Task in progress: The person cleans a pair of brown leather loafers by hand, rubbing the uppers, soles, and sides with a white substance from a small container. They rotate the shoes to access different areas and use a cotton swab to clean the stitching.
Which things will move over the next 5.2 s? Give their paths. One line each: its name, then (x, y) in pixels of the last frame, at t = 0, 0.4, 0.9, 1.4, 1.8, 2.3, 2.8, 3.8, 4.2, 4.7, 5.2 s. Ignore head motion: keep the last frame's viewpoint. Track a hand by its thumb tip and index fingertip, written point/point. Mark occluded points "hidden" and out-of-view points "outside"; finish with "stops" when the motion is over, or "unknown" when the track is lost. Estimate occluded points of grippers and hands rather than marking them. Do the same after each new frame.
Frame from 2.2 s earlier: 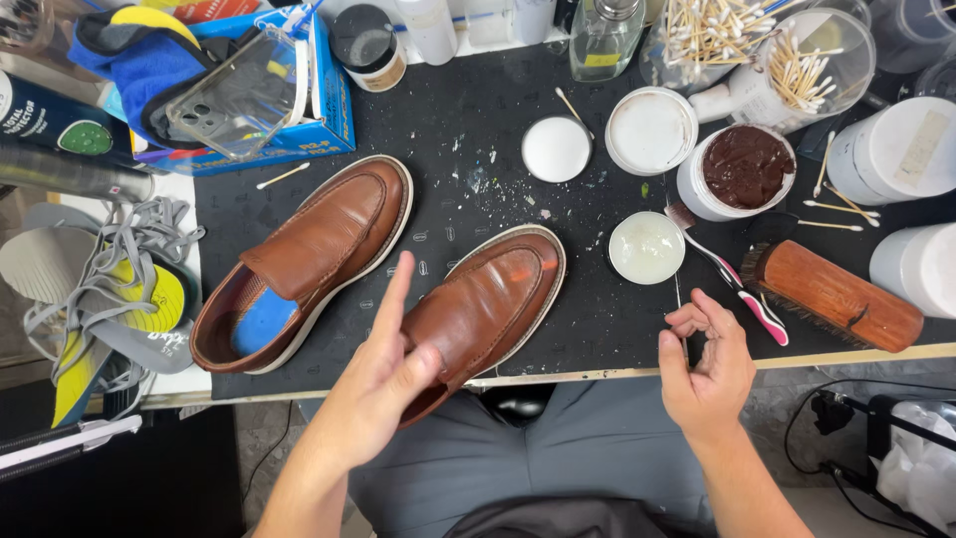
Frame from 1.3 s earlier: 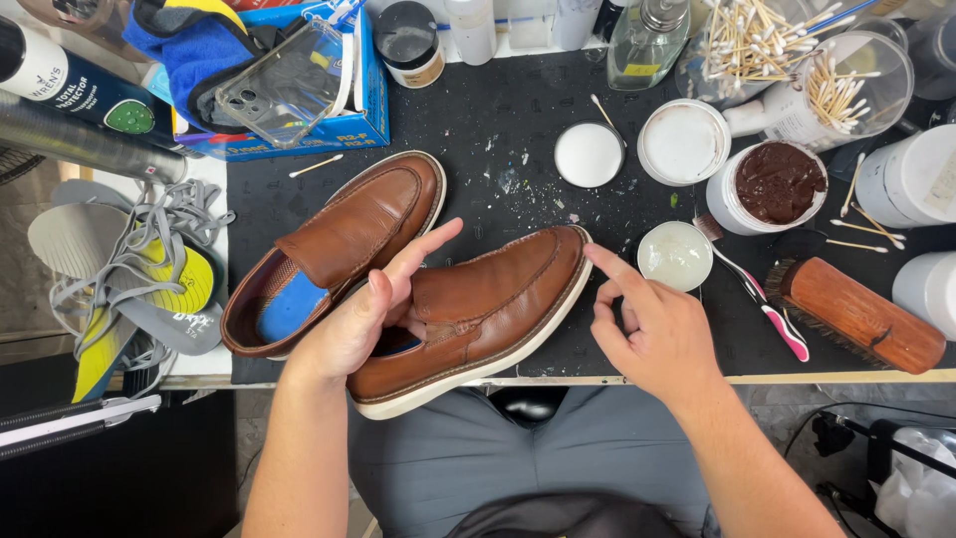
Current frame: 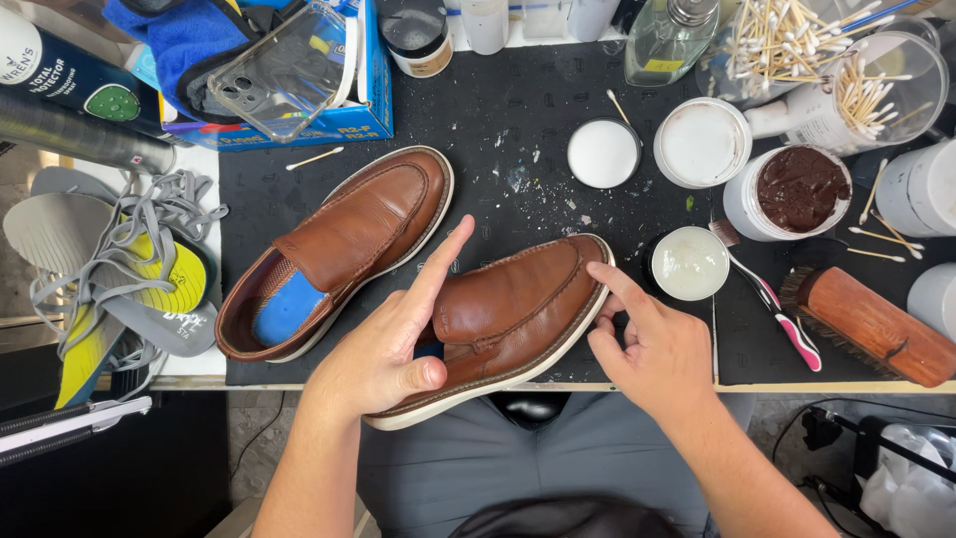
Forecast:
brown leather loafer with white sole: (487, 329) (487, 329) (488, 328) (489, 331) (486, 330) (477, 306) (511, 299) (483, 298) (496, 310) stops
left hand: (426, 374)/(463, 224) (424, 371)/(462, 217) (426, 365)/(457, 216) (428, 376)/(464, 217) (417, 378)/(463, 217) (508, 394)/(479, 245) (504, 386)/(458, 289) (443, 392)/(323, 316) (444, 409)/(331, 313) (435, 402)/(328, 311) (437, 403)/(333, 313)
right hand: (595, 334)/(590, 276) (592, 337)/(594, 272) (568, 372)/(560, 310) (577, 357)/(580, 301) (569, 369)/(574, 308) (643, 399)/(619, 324) (693, 376)/(745, 326) (672, 303)/(696, 259) (666, 304)/(687, 258) (608, 349)/(616, 296) (545, 361)/(550, 306)

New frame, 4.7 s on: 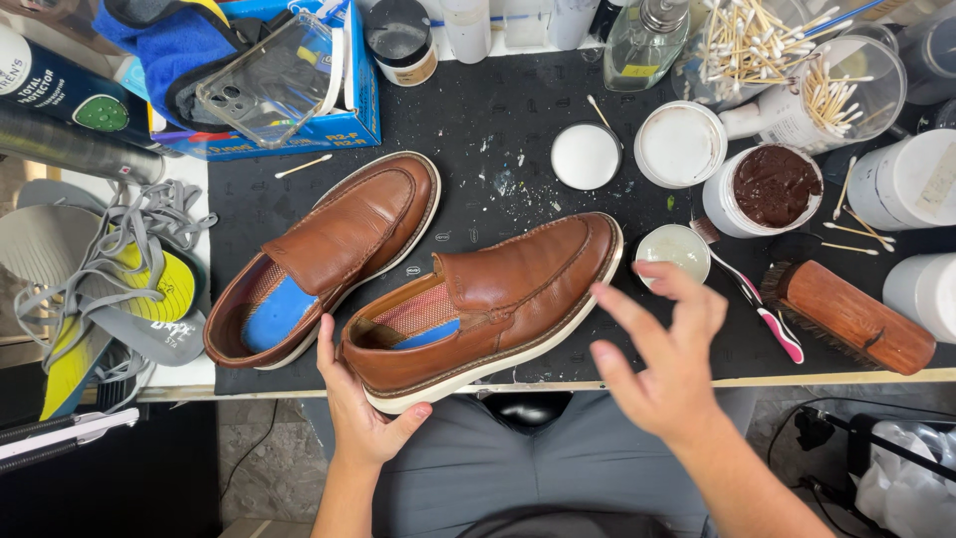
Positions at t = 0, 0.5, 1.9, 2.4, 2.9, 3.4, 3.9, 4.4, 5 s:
left hand: (429, 406)/(322, 319) (430, 408)/(327, 321) (431, 405)/(331, 320) (437, 398)/(338, 317) (439, 393)/(344, 322) (437, 398)/(332, 327) (435, 404)/(316, 326) (435, 434)/(325, 343) (497, 336)/(421, 259)
right hand: (597, 349)/(602, 296) (536, 362)/(538, 308) (596, 311)/(606, 263) (530, 360)/(543, 309) (480, 387)/(482, 338) (520, 341)/(530, 304) (563, 316)/(561, 271) (685, 300)/(683, 258) (682, 295)/(675, 259)

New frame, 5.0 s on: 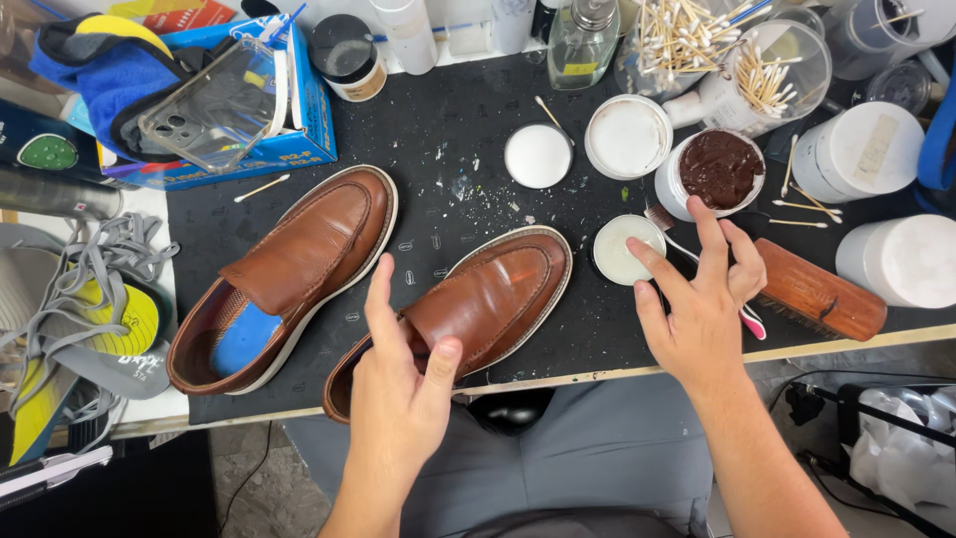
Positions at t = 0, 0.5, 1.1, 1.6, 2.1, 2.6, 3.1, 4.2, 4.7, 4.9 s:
brown leather loafer with white sole: (456, 321) (458, 321) (455, 318) (457, 318) (454, 316) (455, 334) (468, 346) stops
left hand: (452, 337)/(376, 268) (426, 338)/(400, 242) (464, 365)/(390, 242) (482, 398)/(386, 244) (475, 386)/(381, 244) (476, 413)/(419, 240) (462, 424)/(444, 257) (455, 416)/(449, 254) (461, 419)/(445, 253) (459, 418)/(441, 250)
right hand: (639, 283)/(629, 248) (573, 320)/(569, 273) (551, 325)/(566, 265) (523, 343)/(574, 268) (538, 337)/(552, 271) (543, 323)/(556, 257) (649, 332)/(648, 293) (613, 365)/(595, 320) (599, 374)/(596, 330) (580, 381)/(599, 319)

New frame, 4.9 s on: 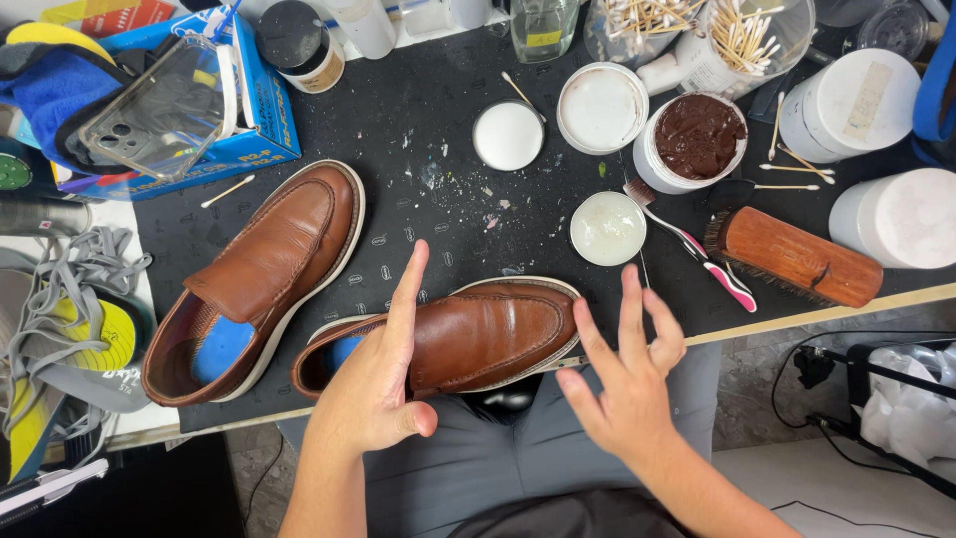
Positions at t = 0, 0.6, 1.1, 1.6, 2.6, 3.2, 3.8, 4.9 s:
brown leather loafer with white sole: (442, 341) (446, 339) (424, 355) (424, 351) (430, 345) (426, 352) (461, 337) (465, 323)
left hand: (415, 426)/(408, 248) (461, 493)/(392, 296) (540, 489)/(465, 398) (541, 496)/(454, 416) (565, 481)/(502, 372) (390, 418)/(368, 376) (420, 386)/(407, 312) (441, 367)/(428, 301)
right hand: (562, 372)/(578, 308) (557, 347)/(560, 284) (517, 330)/(526, 268) (500, 335)/(513, 260) (484, 338)/(473, 287) (488, 351)/(475, 290) (630, 273)/(613, 241) (495, 364)/(473, 329)

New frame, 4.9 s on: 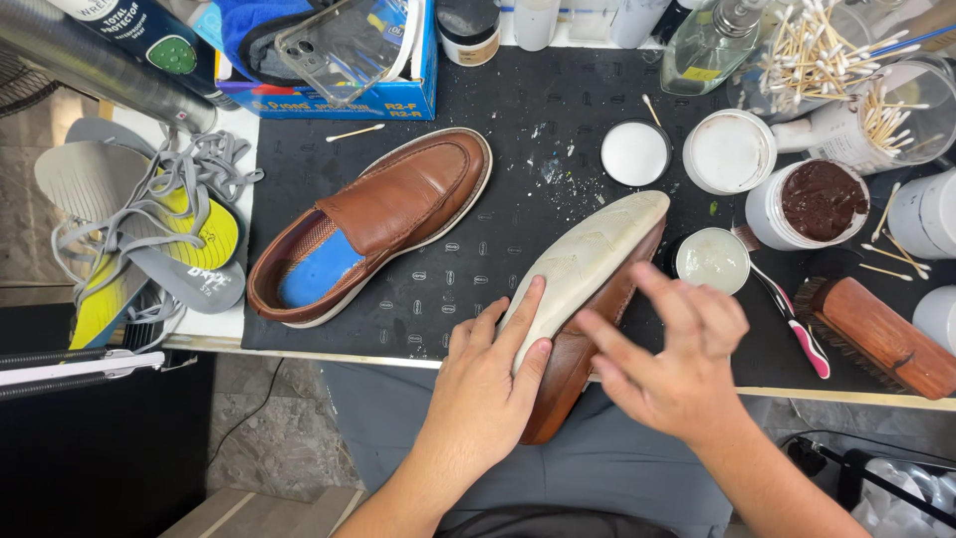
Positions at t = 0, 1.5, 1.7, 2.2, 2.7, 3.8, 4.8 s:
brown leather loafer with white sole: (575, 309) (577, 312) (579, 311) (577, 313) (575, 312) (557, 303) (508, 259)
left hand: (544, 346)/(540, 281) (536, 340)/(535, 282) (534, 337)/(533, 281) (533, 338)/(533, 282) (534, 336)/(531, 280) (514, 319)/(515, 268) (427, 249)/(485, 255)
right hand: (595, 355)/(584, 317) (587, 393)/(566, 336) (621, 341)/(614, 289) (604, 374)/(585, 318) (629, 306)/(629, 251) (622, 316)/(614, 246) (709, 315)/(732, 276)

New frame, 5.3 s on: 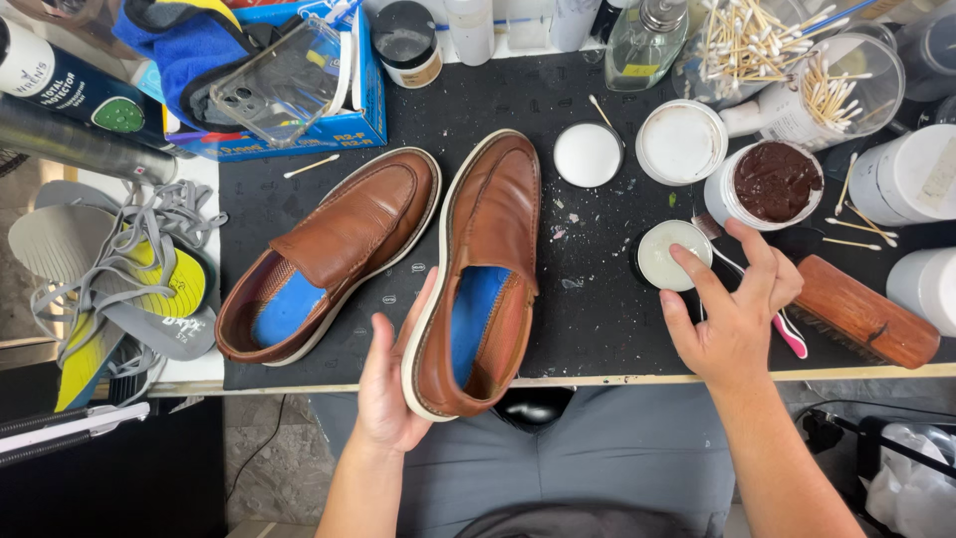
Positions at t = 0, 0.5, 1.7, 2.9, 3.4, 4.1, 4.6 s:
brown leather loafer with white sole: (476, 273) (512, 237) (511, 235) (515, 232) (514, 237) (521, 237) (524, 236)
left hand: (371, 313)/(440, 275) (468, 309)/(460, 258) (475, 307)/(470, 255) (471, 298)/(473, 253) stops
right hand: (663, 292)/(674, 256) (663, 297)/(670, 261) (529, 295)/(515, 250) (505, 389)/(492, 338) (520, 375)/(504, 337) (665, 288)/(672, 251) (677, 297)/(672, 264)

